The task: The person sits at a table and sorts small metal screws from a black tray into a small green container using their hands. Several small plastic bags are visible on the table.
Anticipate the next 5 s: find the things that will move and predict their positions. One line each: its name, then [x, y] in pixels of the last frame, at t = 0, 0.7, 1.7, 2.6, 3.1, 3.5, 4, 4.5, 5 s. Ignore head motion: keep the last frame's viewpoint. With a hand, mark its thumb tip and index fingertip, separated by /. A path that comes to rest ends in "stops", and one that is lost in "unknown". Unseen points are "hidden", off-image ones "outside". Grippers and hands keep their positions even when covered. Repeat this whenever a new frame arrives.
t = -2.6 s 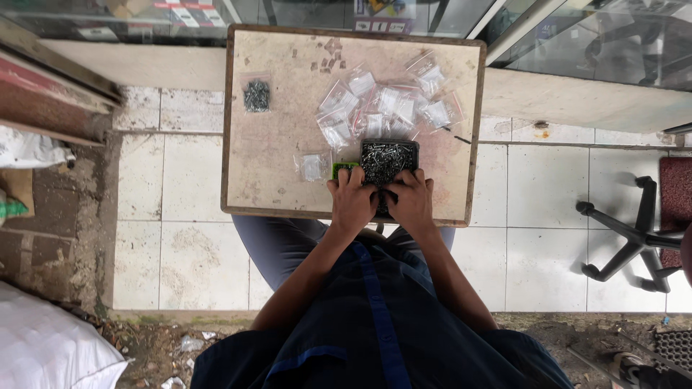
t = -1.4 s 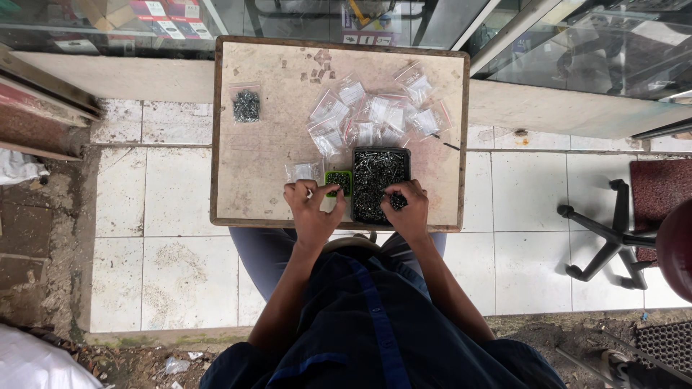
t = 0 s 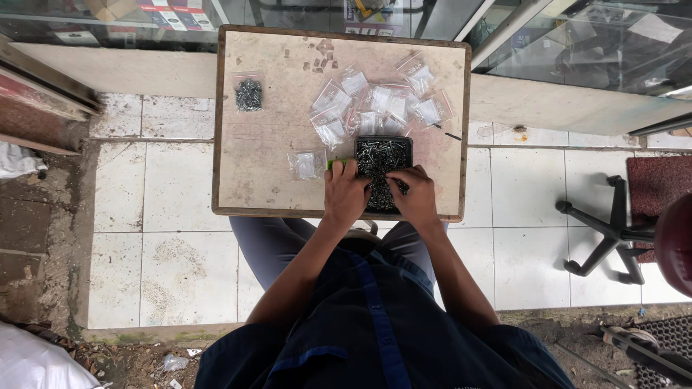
small metal screw: hidden [388, 181] [359, 176] hidden hidden hidden hidden hidden hidden
left hand: [370, 191]/[368, 185] [376, 183]/[368, 189] [356, 173]/[355, 179] [354, 181]/[356, 178] [371, 187]/[367, 181] [372, 186]/[369, 181] [336, 167]/[336, 165] [326, 168]/[327, 162] [347, 167]/[350, 161]
right hand: [389, 179]/[385, 175] [393, 182]/[389, 178] [388, 180]/[384, 177] [373, 188]/[374, 184] [382, 183]/[379, 177] [383, 173]/[383, 166] [382, 168]/[384, 167] [382, 156]/[382, 155] [389, 169]/[387, 163]

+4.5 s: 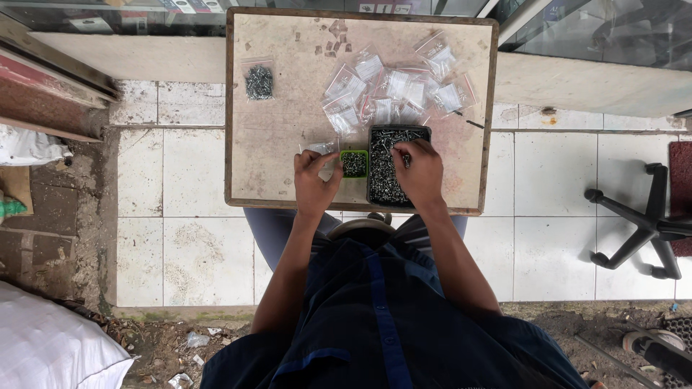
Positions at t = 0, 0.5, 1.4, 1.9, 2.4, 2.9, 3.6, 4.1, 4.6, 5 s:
small metal screw: hidden hidden hidden hidden [404, 171] [373, 155] hidden hidden hidden hidden
left hand: [336, 160]/[338, 153] [358, 158]/[361, 153] [387, 168]/[380, 173] [397, 183]/[394, 175] [398, 168]/[393, 168] [375, 156]/[374, 158] [330, 145]/[331, 142] [388, 173]/[382, 178] [398, 175]/[388, 182] [398, 169]/[390, 174]
right hand: [395, 147]/[396, 146] [402, 160]/[401, 154] [407, 162]/[403, 158] [404, 171]/[405, 168] [411, 171]/[412, 167] [406, 165]/[406, 161] [372, 171]/[370, 161] [406, 178]/[404, 176] [411, 173]/[407, 167] [409, 174]/[405, 167]

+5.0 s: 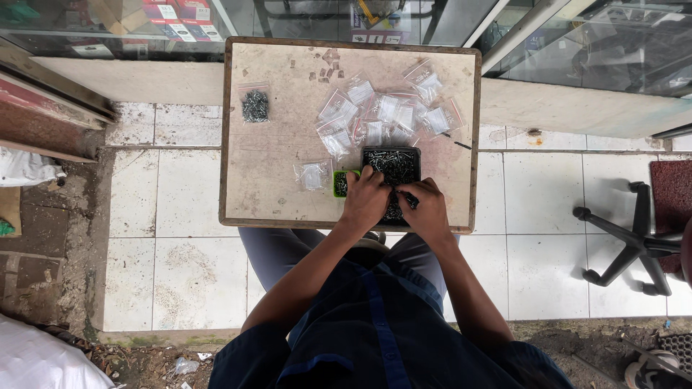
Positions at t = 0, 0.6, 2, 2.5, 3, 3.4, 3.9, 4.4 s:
small metal screw: hidden hidden hidden hidden hidden hidden [394, 184] [365, 180]
left hand: [390, 189]/[383, 194] [387, 186]/[381, 186] [377, 191]/[375, 188] [384, 189]/[376, 191] [379, 190]/[378, 184] [383, 189]/[378, 191] [390, 185]/[383, 191] [365, 184]/[364, 184]
right hand: [401, 193]/[397, 187] [400, 192]/[398, 187] [387, 189]/[387, 187] [406, 185]/[405, 182] [387, 190]/[388, 178] [391, 189]/[389, 185] [400, 184]/[400, 180] [398, 181]/[400, 178]

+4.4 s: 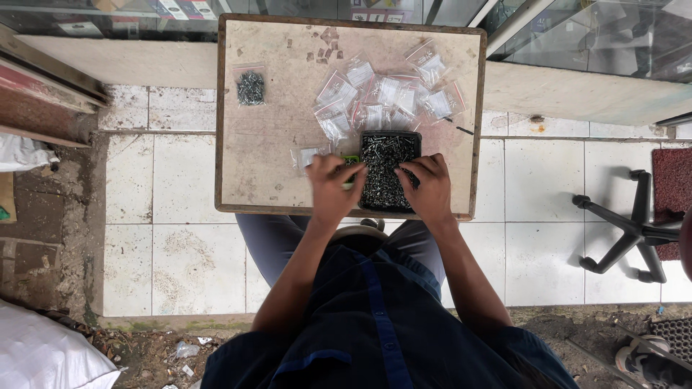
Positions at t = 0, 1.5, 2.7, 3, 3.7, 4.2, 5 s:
small metal screw: hidden hidden [377, 165] [343, 163] hidden hidden hidden
small metal screw: hidden hidden hidden hidden hidden [384, 177] [343, 163]
left hand: [365, 170]/[364, 169] [379, 172]/[375, 173] [375, 167]/[375, 169] [340, 167]/[340, 167] [376, 180]/[376, 174] [382, 177]/[376, 181] [339, 167]/[339, 159]
right hand: [399, 166]/[400, 164] [401, 164]/[401, 160] [399, 163]/[398, 161] [400, 166]/[398, 161] [390, 180]/[388, 172] [387, 176]/[388, 176] [386, 174]/[388, 178]

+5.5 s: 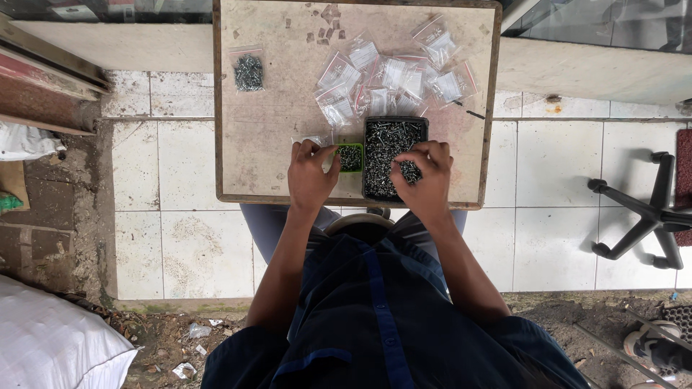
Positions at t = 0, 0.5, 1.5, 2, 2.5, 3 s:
left hand: [335, 155]/[337, 149] [346, 152]/[348, 146] [378, 165]/[377, 146] [376, 170]/[375, 154] [375, 170]/[375, 155] [384, 172]/[382, 169]
right hand: [395, 161]/[397, 162] [401, 158]/[401, 147] [396, 171]/[407, 157] [399, 148]/[400, 132] [407, 147]/[397, 130] [429, 159]/[418, 145]

